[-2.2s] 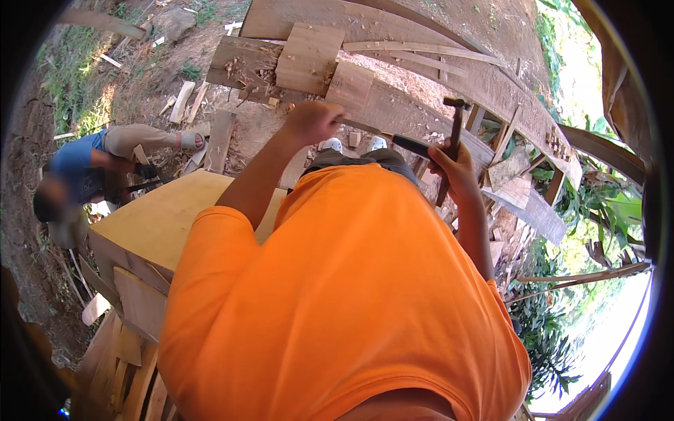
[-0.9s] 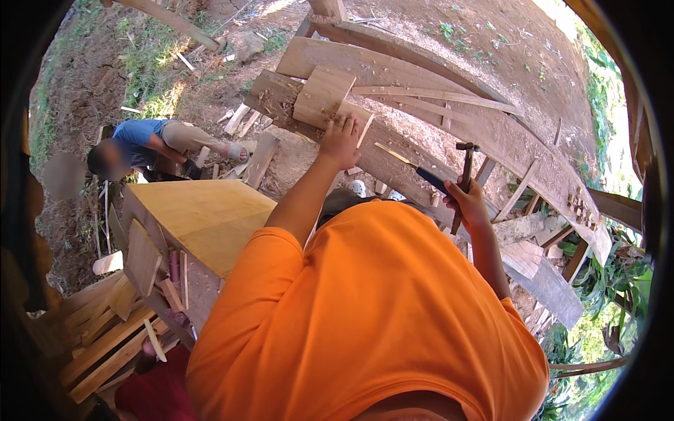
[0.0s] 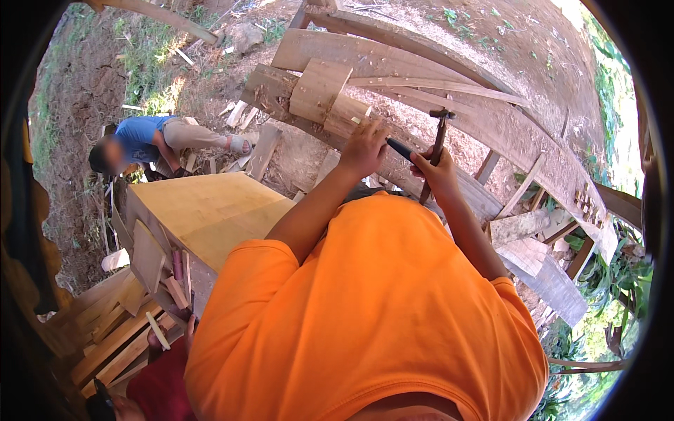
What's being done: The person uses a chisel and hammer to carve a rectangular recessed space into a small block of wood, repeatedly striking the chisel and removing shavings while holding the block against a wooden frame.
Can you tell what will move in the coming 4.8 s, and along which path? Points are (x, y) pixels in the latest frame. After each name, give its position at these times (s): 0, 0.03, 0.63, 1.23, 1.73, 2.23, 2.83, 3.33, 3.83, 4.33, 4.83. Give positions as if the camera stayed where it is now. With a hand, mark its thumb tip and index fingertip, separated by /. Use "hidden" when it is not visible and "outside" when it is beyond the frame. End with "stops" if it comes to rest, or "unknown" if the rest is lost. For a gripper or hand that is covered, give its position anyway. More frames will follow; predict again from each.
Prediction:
hammer with dark wooden handle: (436, 151) (435, 149) (427, 137) (422, 127) (445, 153) (419, 169) stops
flat file with black and blue handle: (390, 141) (388, 140) (383, 131) (382, 130) (396, 156) (389, 174) (389, 127) (384, 127) (374, 111) (388, 122) (350, 107)
left hand: (387, 147)/(387, 128) (385, 145)/(386, 127) (377, 134)/(382, 119) (377, 132)/(378, 123) (383, 154)/(389, 149) (378, 177)/(381, 163) (373, 139)/(326, 120) (373, 139)/(332, 120) (373, 140)/(330, 121) (373, 140)/(327, 120) (372, 145)/(338, 119)
right hand: (414, 154)/(428, 155) (412, 153)/(426, 153) (404, 144)/(419, 141) (397, 140)/(415, 136) (436, 155)/(439, 162) (395, 178)/(391, 164) (402, 136)/(395, 128) (394, 136)/(389, 127) (384, 118)/(381, 112) (400, 130)/(395, 123) (360, 116)/(357, 107)

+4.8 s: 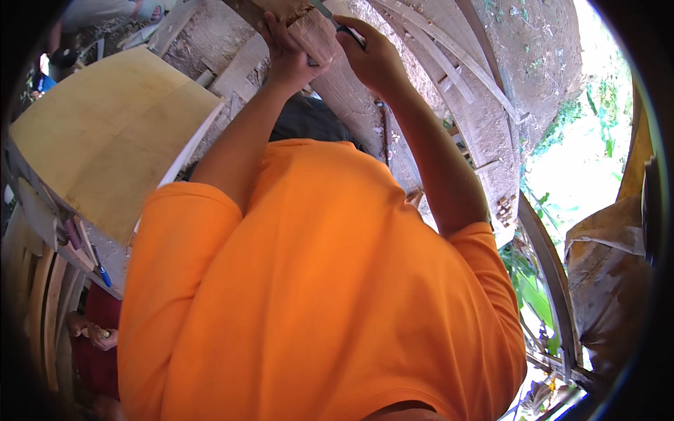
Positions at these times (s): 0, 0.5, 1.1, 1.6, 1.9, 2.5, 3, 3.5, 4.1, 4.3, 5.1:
small wooden block with carved recess: (315, 37) (324, 32) (311, 35) (345, 32) (338, 30) (338, 30) (338, 30) (326, 39) (333, 32) stops
flat file with black and blue handle: (335, 21) (368, 61) (314, 15) (387, 50) hidden hidden hidden (363, 78) (357, 66) (356, 61) (364, 50)
left hand: (328, 63)/(300, 19) (328, 61)/(309, 19) (325, 62)/(310, 22) (343, 60)/(317, 26) (311, 69)/(292, 24) (238, 66)/(233, 68) (285, 78)/(259, 41) (331, 70)/(300, 28) (336, 60)/(292, 17) stops
right hand: (346, 41)/(344, 24) (379, 81)/(376, 63) (324, 29)/(325, 13) (387, 76)/(386, 57) (386, 66)/(385, 60) (346, 32)/(349, 33) (365, 67)/(363, 71) (373, 106)/(364, 81) (365, 88)/(360, 67) (365, 85)/(361, 64) (375, 73)/(369, 52)

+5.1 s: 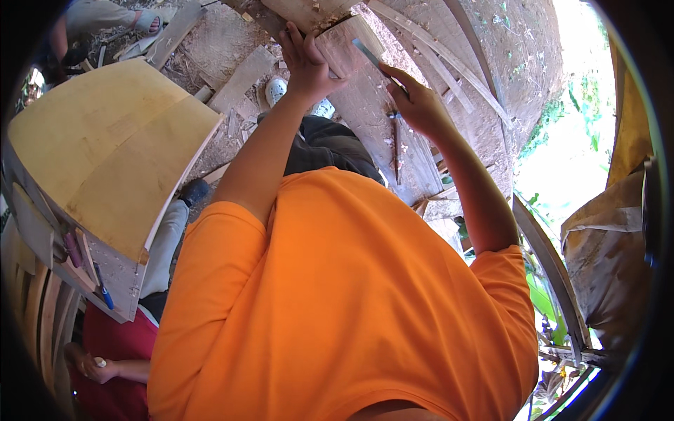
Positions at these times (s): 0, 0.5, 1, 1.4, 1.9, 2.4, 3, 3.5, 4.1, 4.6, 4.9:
small wooden block with carved recess: (347, 46) (337, 54) (345, 53) (344, 54) (349, 56) (335, 53) (336, 46) (348, 52) stops
flat file with black and blue handle: (379, 65) (350, 23) (381, 67) (376, 27) (377, 66) (374, 59) (387, 74) (395, 19) (394, 84) (391, 83) (384, 30)
right hand: (389, 87)/(382, 67) (353, 37)/(348, 19) (391, 89)/(384, 69) (368, 30)/(364, 9) (383, 89)/(378, 67) (374, 66)/(373, 45) (391, 97)/(390, 74) (375, 11)/outside (397, 110)/(397, 88) (394, 104)/(394, 82) (378, 35)/(381, 17)

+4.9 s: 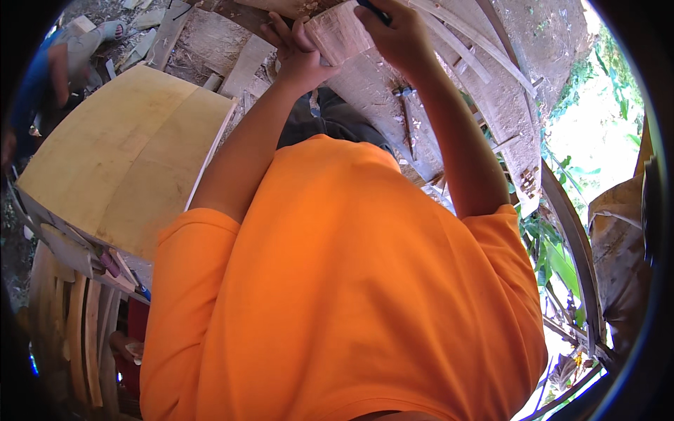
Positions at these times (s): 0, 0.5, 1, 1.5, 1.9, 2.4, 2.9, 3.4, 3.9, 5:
flat file with black and blue handle: (368, 5) (390, 62) (389, 32) (382, 58) (398, 33) (397, 79) (384, 32) (385, 73) (401, 86) (376, 57)
left hand: (342, 64)/(311, 15) (340, 65)/(299, 16) (340, 67)/(299, 18) (341, 66)/(304, 17) (332, 49)/(296, 7) (331, 54)/(293, 8) (336, 64)/(306, 17) (337, 61)/(297, 15) (339, 62)/(295, 15) (332, 66)/(318, 30)
right hand: (361, 13)/outside (394, 88)/(393, 63) (384, 42)/(381, 18) (385, 81)/(386, 56) (390, 38)/(392, 19) (400, 96)/(398, 73) (379, 40)/(379, 19) (387, 92)/(385, 68) (404, 102)/(403, 77) (379, 75)/(376, 51)

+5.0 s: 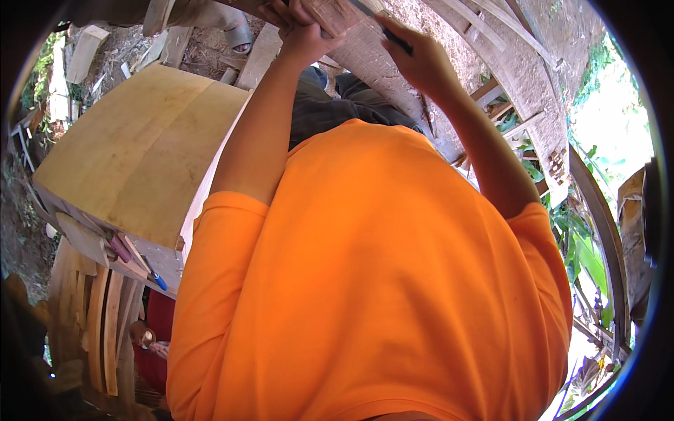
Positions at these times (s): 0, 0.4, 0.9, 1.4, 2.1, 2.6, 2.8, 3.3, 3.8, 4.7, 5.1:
small wooden block with carved recess: (332, 14) (324, 6) (328, 10) (291, 11) (214, 34) (266, 57) (266, 78) (206, 193) (159, 249) (157, 265) (157, 265)
flat file with black and blue handle: (379, 24) (379, 34) (478, 111) (442, 113) (402, 95) (384, 55) (388, 51) (385, 39) (387, 44) (390, 55) (390, 55)
roll of maroon sandpaper: (120, 248) (120, 248) (120, 248) (120, 248) (120, 248) (120, 248) (120, 248) (120, 248) (120, 248) (109, 250) (136, 299)
left hand: (340, 44)/(323, 10) (341, 29)/outside (338, 37)/outside (219, 6)/outside (107, 46)/outside (195, 63)/(235, 37) (202, 94)/(232, 69) (183, 240)/(182, 199) (149, 278)/(148, 265) (156, 283)/(145, 290) (142, 297)/(122, 280)
right hand: (384, 42)/(378, 19) (383, 50)/(378, 24) (467, 120)/(472, 97) (427, 117)/(437, 96) (392, 105)/(401, 91) (388, 70)/(398, 56) (388, 57)/(397, 45) (384, 37)/(392, 27) (402, 38)/(413, 32) (113, 241)/(104, 237) (152, 300)/(143, 291)

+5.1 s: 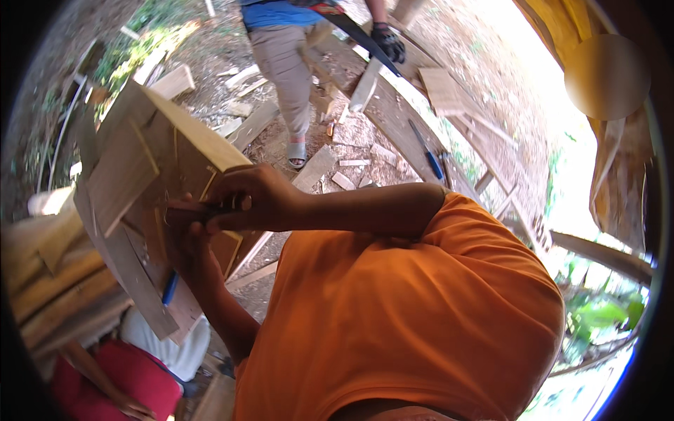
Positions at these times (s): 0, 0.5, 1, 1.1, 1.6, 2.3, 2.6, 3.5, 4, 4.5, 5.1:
small wooden block with carved recess: (216, 237) (216, 237) (216, 237) (216, 237) (167, 266) (235, 209) (349, 166) (384, 154) (395, 146) (401, 148) (416, 153)
flat file with black and blue handle: (427, 151) (427, 151) (427, 151) (427, 151) (427, 151) (427, 151) (427, 151) (427, 151) (425, 149) (467, 173) (444, 168)
roll of maroon sandpaper: (192, 214) (258, 194) (250, 219) (238, 224) (173, 188) (178, 199) stops
left hand: (195, 224)/(177, 197) (242, 188)/(262, 178) (239, 214)/(246, 198) (246, 224)/(221, 202) (154, 297)/(148, 250) (192, 238)/(209, 202) (332, 170)/(318, 148) (392, 154)/(377, 144) (402, 150)/(382, 137) (405, 153)/(388, 134) (411, 173)/(409, 133)
right hand: (218, 223)/(216, 208) (281, 201)/(278, 194) (274, 222)/(266, 208) (265, 229)/(255, 213) (193, 182)/(183, 169) (269, 188)/(251, 174) (379, 178)/(373, 153) (427, 172)/(431, 163) (426, 171)/(427, 159) (465, 193)/(462, 184) (448, 185)/(442, 176)

